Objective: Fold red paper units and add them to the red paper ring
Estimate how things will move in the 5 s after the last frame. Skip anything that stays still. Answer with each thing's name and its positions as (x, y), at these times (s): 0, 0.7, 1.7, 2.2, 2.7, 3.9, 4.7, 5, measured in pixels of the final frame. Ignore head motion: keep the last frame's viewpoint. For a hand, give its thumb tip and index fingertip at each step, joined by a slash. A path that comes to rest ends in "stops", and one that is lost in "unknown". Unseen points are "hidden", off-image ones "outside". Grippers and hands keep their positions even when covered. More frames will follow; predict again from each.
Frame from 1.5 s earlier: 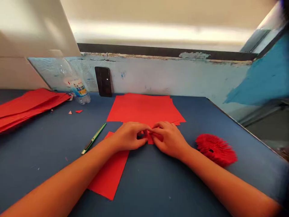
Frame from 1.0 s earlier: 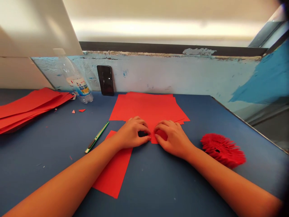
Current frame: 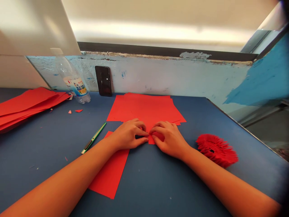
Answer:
left hand: (147, 139)/(150, 137) (142, 139)/(147, 142) (147, 140)/(144, 139) (146, 142)/(146, 138) (146, 141)/(147, 139) (144, 140)/(148, 138) (146, 140)/(146, 140) (148, 143)/(147, 137)
right hand: (156, 136)/(151, 135) (154, 137)/(150, 136) (151, 138)/(153, 134) (152, 137)/(156, 139) (153, 135)/(154, 129) (154, 143)/(149, 146) (174, 160)/(159, 152) (164, 155)/(157, 152)

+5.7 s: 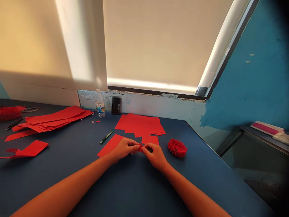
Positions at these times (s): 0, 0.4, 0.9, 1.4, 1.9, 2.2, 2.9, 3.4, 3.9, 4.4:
small folded red paper unit: (140, 148) (141, 150) (141, 147) (142, 143) (143, 142) (142, 143) (142, 146) (143, 148) stops
left hand: (141, 146)/(141, 150) (143, 151)/(142, 153) (143, 148)/(141, 150) (138, 144)/(142, 144) (143, 145)/(143, 149) (143, 145)/(143, 148) stops
right hand: (143, 147)/(142, 152) (143, 147)/(142, 150) (142, 146)/(141, 148) (145, 152)/(139, 144) (143, 145)/(142, 146) (145, 144)/(142, 145) (143, 144)/(144, 149) (143, 145)/(142, 145) (144, 147)/(141, 148) (144, 145)/(143, 147)

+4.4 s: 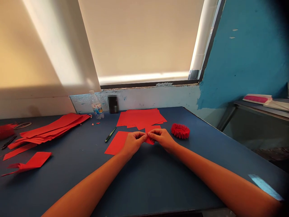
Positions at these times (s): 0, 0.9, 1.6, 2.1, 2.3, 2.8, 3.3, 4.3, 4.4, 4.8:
right hand: (149, 134)/(148, 137) (148, 136)/(147, 138) (147, 136)/(147, 140) (146, 135)/(146, 136) (146, 137)/(146, 138) (149, 135)/(146, 135) (149, 134)/(149, 128) (149, 135)/(153, 127) stops

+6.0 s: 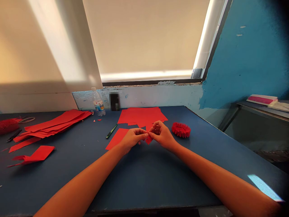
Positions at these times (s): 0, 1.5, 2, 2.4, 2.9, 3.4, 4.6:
right hand: (149, 134)/(154, 129) (149, 134)/(147, 134) (149, 134)/(148, 134) (148, 134)/(148, 136) (149, 132)/(148, 137) (147, 134)/(150, 137) (148, 134)/(147, 132)

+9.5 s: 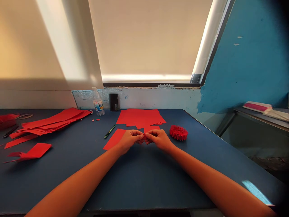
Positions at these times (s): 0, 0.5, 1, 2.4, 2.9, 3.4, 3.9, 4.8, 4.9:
small red paper rectangle: (152, 128) (152, 128) (152, 128) (152, 128) (152, 128) (152, 128) (152, 128) (145, 139) (145, 137)
left hand: (145, 135)/(146, 137) (146, 136)/(146, 138) (146, 135)/(149, 133) (145, 133)/(146, 134) (144, 135)/(146, 137) (144, 135)/(144, 138) (137, 135)/(136, 132) (139, 137)/(143, 131) (135, 138)/(142, 128)
right hand: (146, 134)/(145, 137) (145, 135)/(145, 138) (149, 133)/(147, 136) (146, 134)/(145, 134) (147, 135)/(144, 135) (148, 134)/(146, 135) (165, 131)/(164, 134) (150, 140)/(146, 133) (151, 136)/(147, 130)

